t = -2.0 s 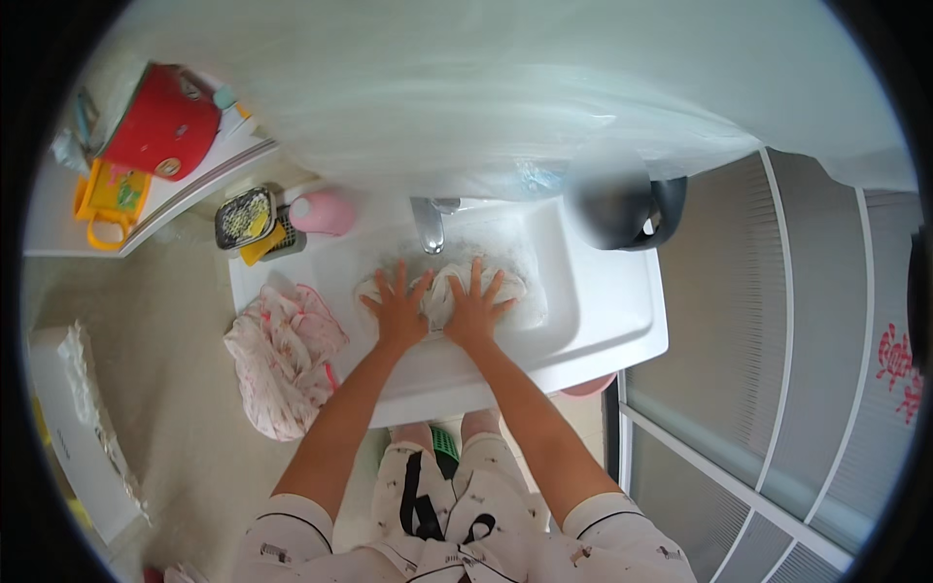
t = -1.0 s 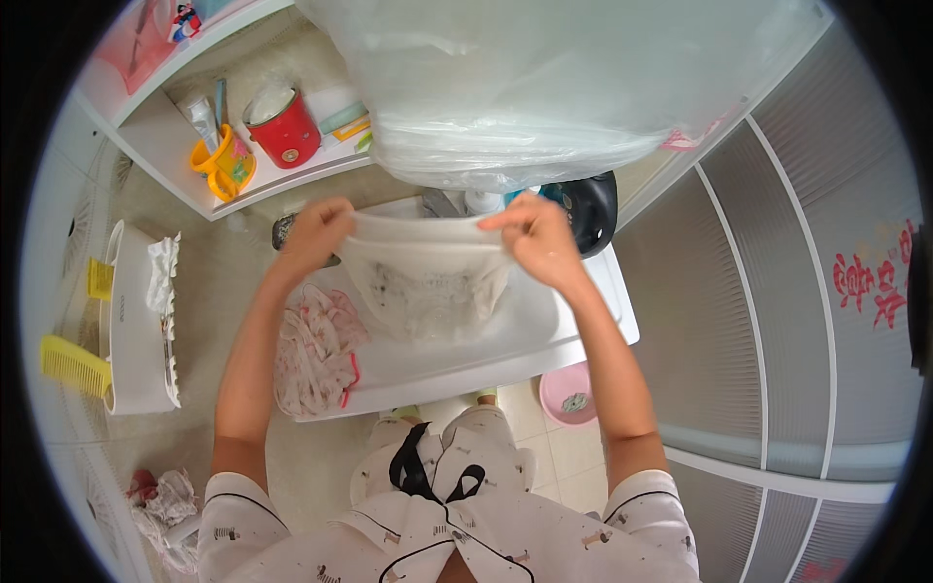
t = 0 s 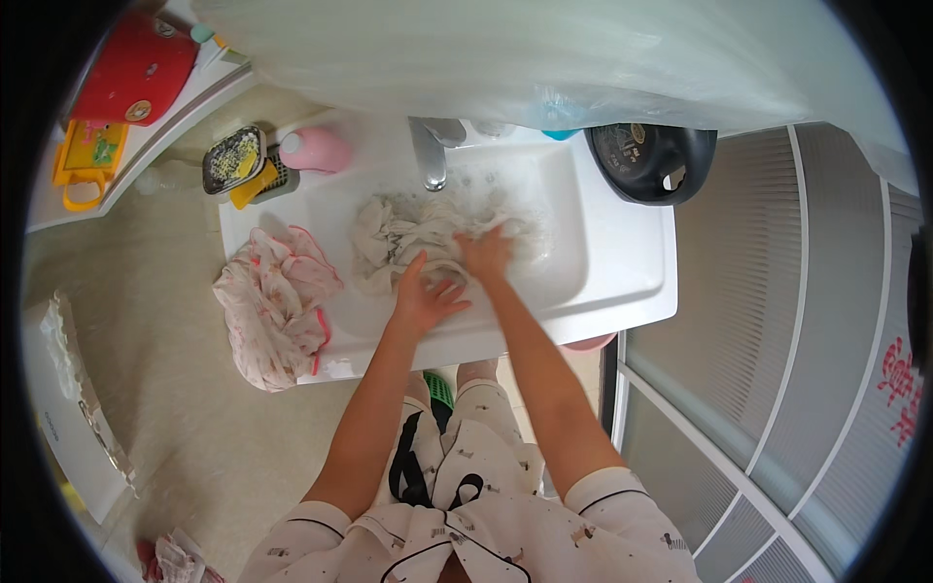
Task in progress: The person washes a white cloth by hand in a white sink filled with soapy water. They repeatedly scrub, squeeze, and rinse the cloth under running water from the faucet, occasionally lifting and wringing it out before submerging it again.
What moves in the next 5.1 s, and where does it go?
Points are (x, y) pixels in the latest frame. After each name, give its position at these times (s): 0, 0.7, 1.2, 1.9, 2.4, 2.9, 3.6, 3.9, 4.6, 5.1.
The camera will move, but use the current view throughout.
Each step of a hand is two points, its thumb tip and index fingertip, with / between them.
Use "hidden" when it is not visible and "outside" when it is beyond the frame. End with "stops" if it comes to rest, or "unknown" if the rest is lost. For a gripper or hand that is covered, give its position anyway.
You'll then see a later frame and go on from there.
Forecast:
white cloth with dark print: (426, 240) (439, 237) (414, 230) (405, 228) (392, 248) (423, 243) (399, 243) (422, 232) (410, 237) (417, 258)
left hand: (423, 254)/(439, 277) (414, 243)/(430, 238) (416, 251)/(433, 249) (411, 237)/(425, 232) (370, 231)/(400, 229) (390, 218)/(398, 216) (368, 205)/(387, 203) (402, 202)/(408, 196) (387, 205)/(400, 206) (389, 192)/(404, 196)
right hand: (455, 235)/(500, 222) (484, 218)/(513, 210) (423, 245)/(449, 245) (417, 238)/(435, 243) (390, 268)/(398, 236) (462, 216)/(472, 220) (363, 261)/(386, 253) (439, 200)/(455, 210) (398, 214)/(415, 223) (394, 224)/(406, 215)

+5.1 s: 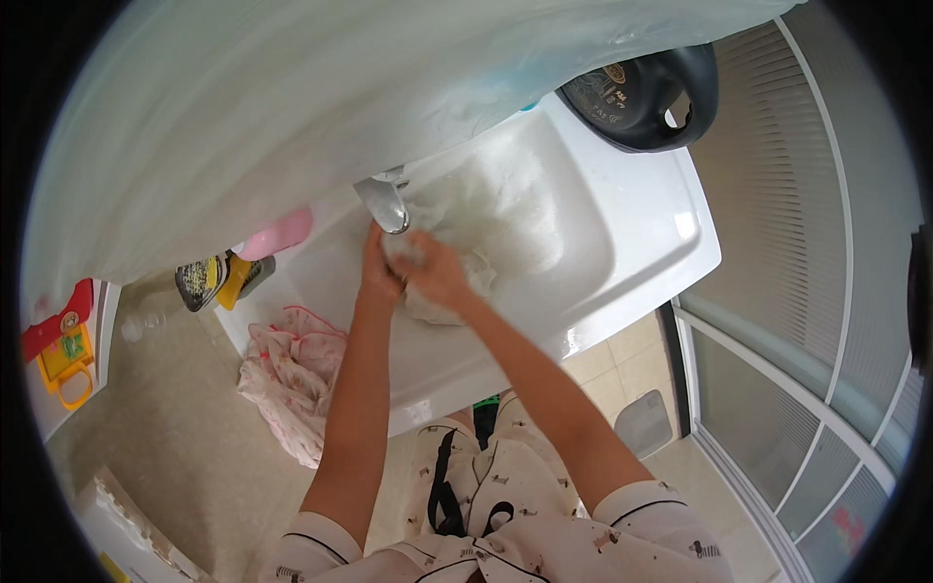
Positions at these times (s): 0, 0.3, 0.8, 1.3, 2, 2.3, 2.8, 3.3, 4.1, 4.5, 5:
white cloth with dark print: (434, 284) (441, 290) (445, 257) (434, 263) (396, 265) (398, 265) (405, 261) (383, 268) (385, 279) (416, 270) (417, 273)
left hand: (382, 224)/(401, 221) (399, 232)/(416, 229) (400, 205)/(421, 202) (402, 247)/(417, 247) (389, 286)/(425, 282) (386, 278)/(408, 265) (385, 290)/(365, 285) (385, 259)/(415, 248) (352, 271)/(372, 251) (392, 278)/(406, 267) (388, 235)/(395, 234)
right hand: (396, 260)/(407, 244) (408, 239)/(420, 241) (435, 201)/(449, 202) (454, 210)/(463, 221) (409, 272)/(418, 258) (403, 276)/(415, 275) (468, 238)/(491, 218) (400, 314)/(406, 290) (382, 327)/(393, 291) (428, 240)/(454, 211) (413, 251)/(432, 217)

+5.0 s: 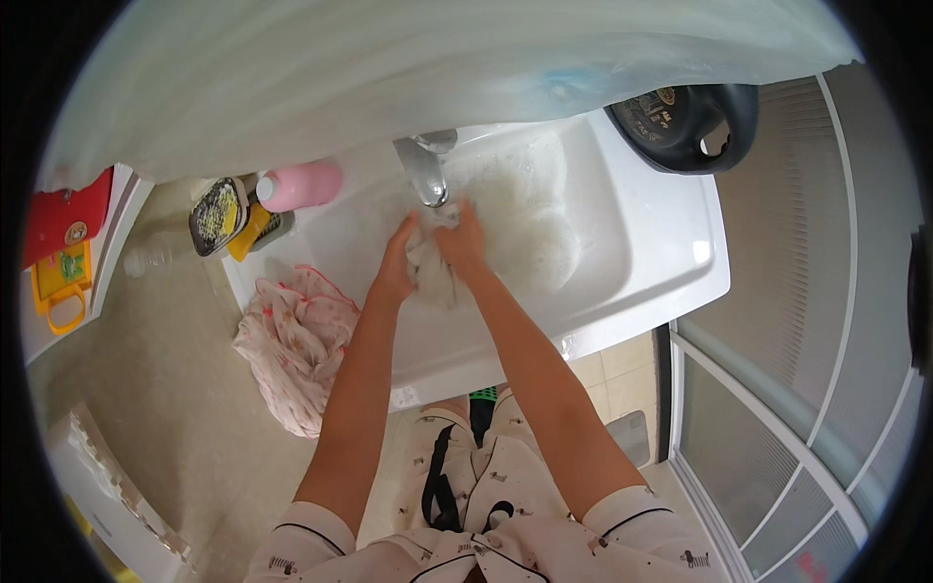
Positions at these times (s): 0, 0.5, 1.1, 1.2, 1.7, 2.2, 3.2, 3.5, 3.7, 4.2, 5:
white cloth with dark print: (432, 258) (444, 256) (419, 273) (438, 269) (443, 250) (434, 256) (444, 265) (438, 260) (439, 255) (435, 252) (412, 248)
left hand: (409, 216)/(414, 217) (421, 229)/(439, 232) (403, 218)/(417, 217) (401, 234)/(429, 222) (405, 230)/(399, 221) (400, 225)/(424, 220) (417, 218)/(447, 222) (400, 227)/(408, 227) (400, 246)/(391, 241) (400, 236)/(421, 233) (389, 250)/(414, 235)
right hand: (431, 234)/(453, 206) (454, 210)/(475, 191) (412, 234)/(425, 209) (394, 262)/(413, 234) (471, 219)/(494, 181) (391, 284)/(406, 252) (390, 271)/(407, 263) (450, 218)/(463, 193) (471, 225)/(493, 185) (407, 249)/(422, 241) (400, 295)/(419, 280)

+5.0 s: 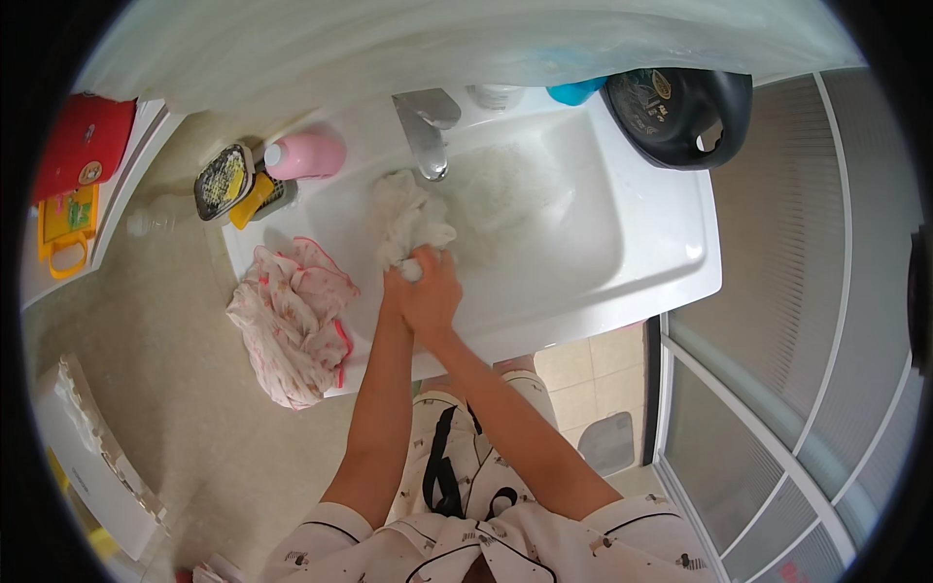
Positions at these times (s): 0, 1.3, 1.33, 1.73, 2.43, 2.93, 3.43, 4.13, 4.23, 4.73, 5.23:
white cloth with dark print: (410, 226) (426, 241) (427, 241) (415, 246) (432, 244) (426, 238) (449, 219) (440, 227) (452, 223) (422, 224) (453, 241)
left hand: (387, 227)/(412, 215) (381, 228)/(385, 218) (378, 230)/(382, 221) (366, 214)/(391, 203) (380, 224)/(390, 223) (400, 209)/(424, 203) (402, 211)/(409, 212) (424, 204)/(446, 200) (421, 210)/(436, 204) (401, 206)/(427, 203) (438, 214)/(451, 210)
right hand: (395, 271)/(415, 257) (439, 215)/(456, 212) (446, 213)/(464, 210) (384, 242)/(393, 216) (438, 203)/(464, 178) (394, 257)/(404, 240) (488, 191)/(533, 173) (456, 192)/(467, 196) (477, 186)/(490, 187) (390, 253)/(415, 237) (480, 196)/(485, 209)

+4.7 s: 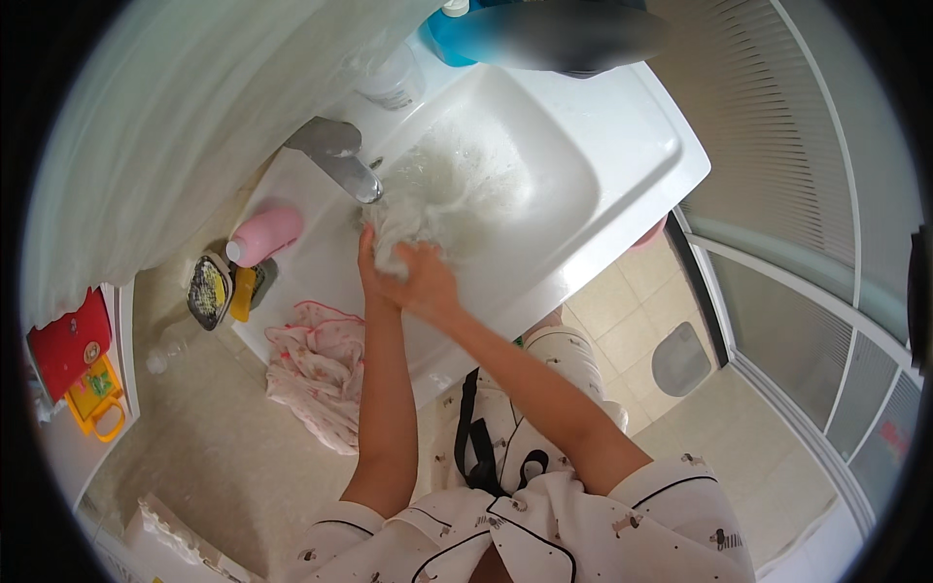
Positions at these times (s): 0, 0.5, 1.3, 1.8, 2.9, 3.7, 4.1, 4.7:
white cloth with dark print: (401, 236) (436, 239) (438, 255) (463, 248) (455, 265) (440, 312) (380, 370) (428, 231)
left hand: (374, 229)/(398, 215) (409, 221)/(422, 211) (386, 232)/(408, 219) (406, 258)/(400, 257) (394, 267)/(393, 263) (335, 311)/(354, 295) (320, 424)/(276, 340) (397, 199)/(388, 204)
right hand: (383, 276)/(400, 250) (440, 186)/(452, 195) (481, 229)/(466, 182) (484, 177)/(468, 176) (517, 218)/(511, 201) (523, 221)/(514, 222) (611, 105)/(554, 93) (428, 208)/(437, 172)

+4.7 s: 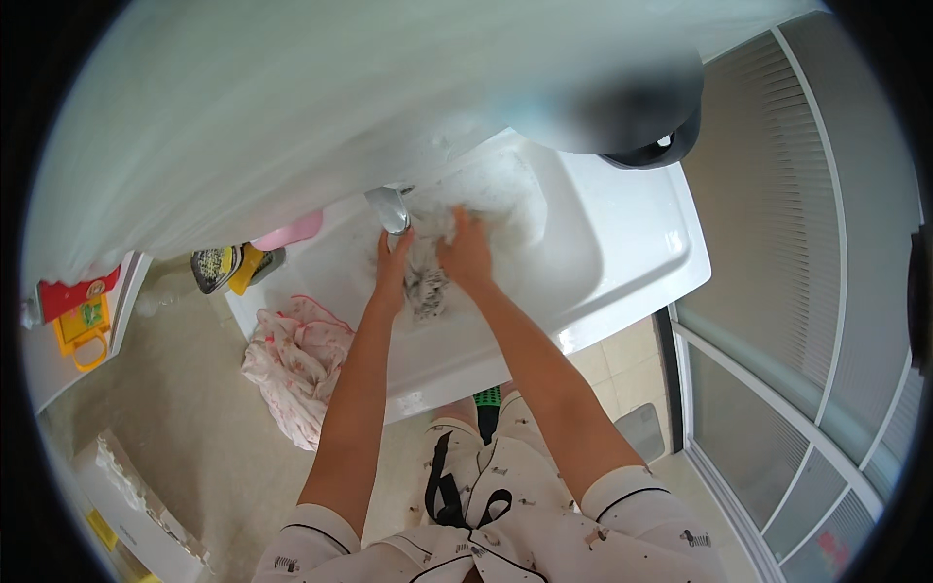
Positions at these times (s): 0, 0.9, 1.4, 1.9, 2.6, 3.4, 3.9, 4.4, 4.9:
white cloth with dark print: (426, 270) (406, 278) (397, 282) (266, 436) (430, 264) (425, 252) (405, 264) (427, 249) (401, 268)
left hand: (406, 234)/(395, 233) (392, 264)/(365, 260) (348, 288)/(344, 287) (138, 398)/(121, 364) (379, 246)/(364, 232) (431, 303)/(425, 289) (409, 246)/(433, 235) (422, 253)/(433, 246) (392, 255)/(419, 246)
right hand: (432, 248)/(448, 217) (434, 259)/(458, 229) (444, 272)/(452, 264) (304, 548)/(359, 419) (469, 206)/(476, 198) (483, 248)/(511, 210) (436, 285)/(446, 256) (472, 228)/(491, 223) (396, 301)/(409, 279)

